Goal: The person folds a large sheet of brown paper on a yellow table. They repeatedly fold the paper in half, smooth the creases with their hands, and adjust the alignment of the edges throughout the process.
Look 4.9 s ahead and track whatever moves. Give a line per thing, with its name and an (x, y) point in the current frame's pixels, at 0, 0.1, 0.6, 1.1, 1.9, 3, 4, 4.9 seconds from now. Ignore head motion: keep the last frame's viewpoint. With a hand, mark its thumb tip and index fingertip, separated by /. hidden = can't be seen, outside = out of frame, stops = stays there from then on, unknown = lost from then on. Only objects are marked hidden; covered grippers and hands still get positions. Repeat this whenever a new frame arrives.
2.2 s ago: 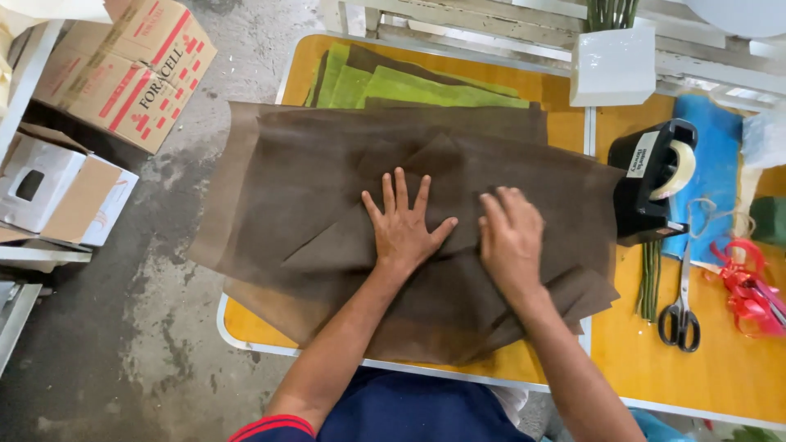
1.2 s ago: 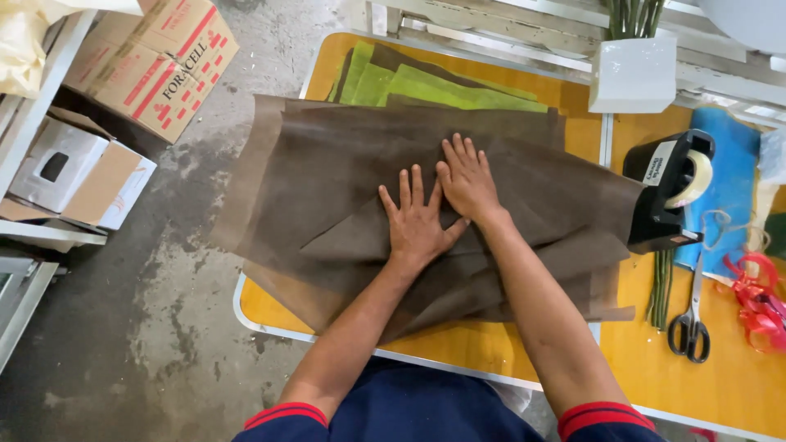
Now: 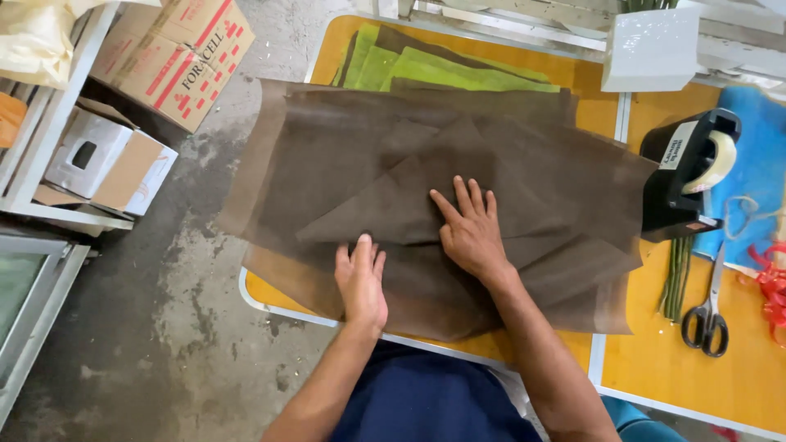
folded brown paper sheet: (448, 203) (449, 201) (481, 184) (469, 183) (474, 174) (455, 175) (460, 173) (467, 191)
left hand: (366, 238)/(347, 241) (386, 230)/(357, 221) (472, 215)/(475, 168) (418, 168)/(427, 186) (424, 159)/(416, 163) (447, 224)/(446, 183) (452, 215)/(461, 184) (453, 234)/(455, 181)
right hand: (448, 225)/(431, 193) (438, 225)/(433, 193) (445, 239)/(454, 235) (430, 227)/(436, 214) (456, 211)/(454, 226) (459, 197)/(463, 185) (469, 199)/(465, 189) (540, 204)/(559, 202)

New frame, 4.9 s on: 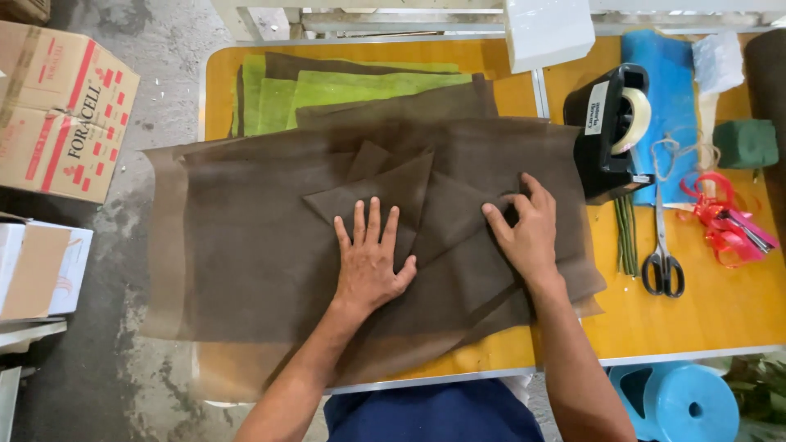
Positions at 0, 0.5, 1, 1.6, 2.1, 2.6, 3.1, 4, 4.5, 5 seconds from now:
folded brown paper sheet: (411, 215) (386, 232) (398, 242) (415, 284) (421, 271) (422, 265) (428, 265) (430, 270) (429, 270) (428, 258)
left hand: (411, 262)/(396, 209) (320, 309)/(271, 302) (365, 251)/(359, 230) (435, 398)/(431, 338) (352, 214)/(351, 162) (347, 182)/(341, 164) (408, 237)/(387, 197) (388, 223)/(348, 187) (351, 211)/(319, 177) (349, 211)/(323, 200)
right hand: (487, 209)/(505, 200) (502, 250)/(495, 251) (500, 264)/(498, 248) (517, 262)/(504, 250) (500, 235)/(511, 193) (511, 204)/(524, 202) (507, 204)/(523, 199) (515, 211)/(524, 204) (508, 218)/(524, 206) (524, 205)/(533, 190)

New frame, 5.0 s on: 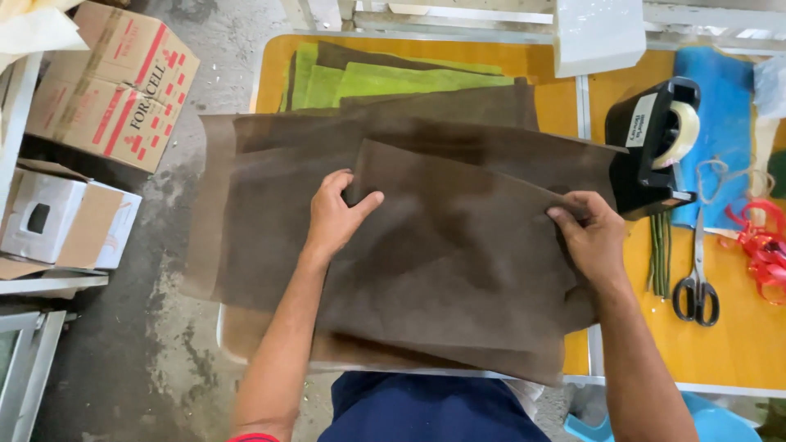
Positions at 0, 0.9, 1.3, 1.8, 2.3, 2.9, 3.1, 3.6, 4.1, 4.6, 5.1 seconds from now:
folded brown paper sheet: (452, 252) (452, 231) (447, 219) (445, 217) (442, 221) (442, 222) (444, 223) (438, 219) (438, 221) (438, 214) (411, 217)
left hand: (380, 196)/(358, 184) (370, 170)/(371, 163) (357, 164)/(353, 162) (479, 289)/(460, 242) (449, 281)/(453, 240) (374, 288)/(367, 250) (374, 327)/(369, 303) (392, 316)/(394, 286) (416, 315)/(398, 309) (427, 303)/(413, 269) (404, 304)/(399, 281)
right hand: (554, 210)/(565, 196) (563, 166)/(572, 186) (544, 176)/(563, 146) (542, 174)/(560, 149) (418, 275)/(420, 239) (492, 278)/(495, 246) (490, 278)/(492, 248) (441, 322)/(436, 289) (542, 318)/(517, 301) (550, 265)/(531, 260) (360, 195)/(358, 191)

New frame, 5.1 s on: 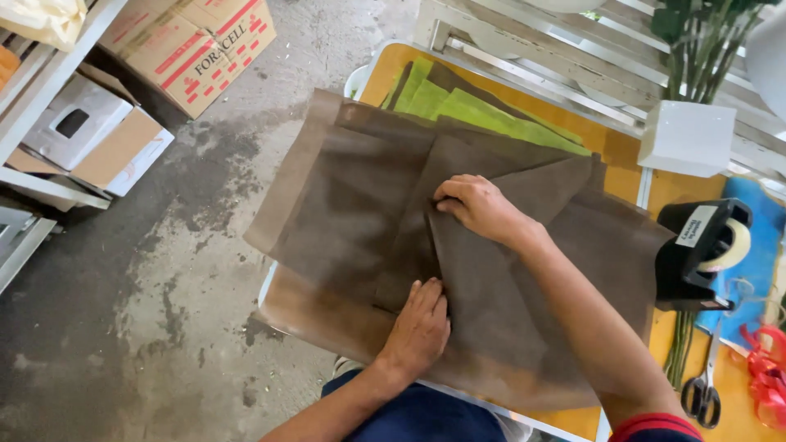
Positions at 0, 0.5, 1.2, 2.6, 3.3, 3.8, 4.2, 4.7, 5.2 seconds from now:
folded brown paper sheet: (479, 239) (468, 235) (484, 244) (508, 265) (520, 263) (527, 256) (528, 258) (518, 285) (525, 269)
left hand: (443, 317)/(446, 295) (428, 307)/(439, 289) (432, 316)/(446, 281) (390, 298)/(403, 288) (506, 207)/(504, 202) (540, 194)/(536, 190) (546, 201)/(536, 181) (489, 228)/(495, 227) (484, 214)/(499, 209)
right hand: (440, 204)/(438, 201) (411, 202)/(408, 201) (563, 253)/(560, 245) (498, 353)/(501, 352) (539, 329)/(535, 340) (556, 320)/(549, 337) (562, 322)/(556, 341) (567, 342)/(572, 366) (592, 345)/(595, 363)

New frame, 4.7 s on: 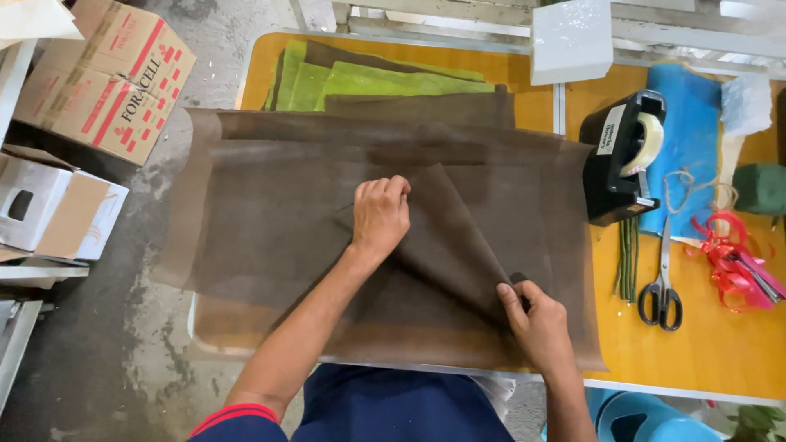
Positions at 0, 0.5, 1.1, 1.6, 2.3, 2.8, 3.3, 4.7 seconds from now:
folded brown paper sheet: (442, 246) (449, 227) (447, 221) (450, 220) (456, 229) (457, 232) (433, 211) (428, 193)
left hand: (401, 197)/(404, 195) (399, 183)/(414, 174) (473, 228)/(458, 195) (488, 224)/(468, 184) (482, 219)/(479, 176) (483, 219)/(481, 179) (435, 205)/(433, 184) (428, 242)/(421, 218)
right hand: (502, 289)/(515, 310) (526, 285)/(537, 302) (527, 279)/(537, 295) (530, 275)/(535, 294) (536, 329)/(533, 294) (540, 299)/(535, 290) (417, 177)/(417, 169) (383, 151)/(391, 135)

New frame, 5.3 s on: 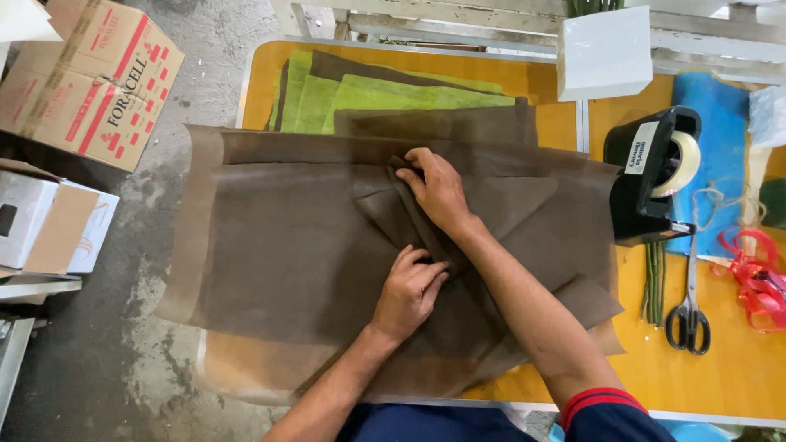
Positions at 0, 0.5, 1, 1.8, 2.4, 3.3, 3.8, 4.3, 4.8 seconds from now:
folded brown paper sheet: (445, 215) (445, 215) (448, 213) (455, 210) (436, 235) (461, 246) (432, 248) (461, 265) (465, 279)
left hand: (447, 275)/(446, 263) (449, 277)/(446, 268) (448, 279)/(451, 261) (447, 280)/(452, 249) (402, 237)/(339, 204) (304, 203)/(325, 189) (342, 286)/(337, 276) (391, 327)/(397, 323) (405, 289)/(379, 239)
right hand: (397, 172)/(408, 157) (394, 175)/(407, 160) (413, 204)/(411, 191) (467, 235)/(481, 206) (475, 227)/(472, 218) (485, 335)/(451, 316) (416, 349)/(415, 300) (356, 231)/(388, 173) (380, 262)/(392, 269)

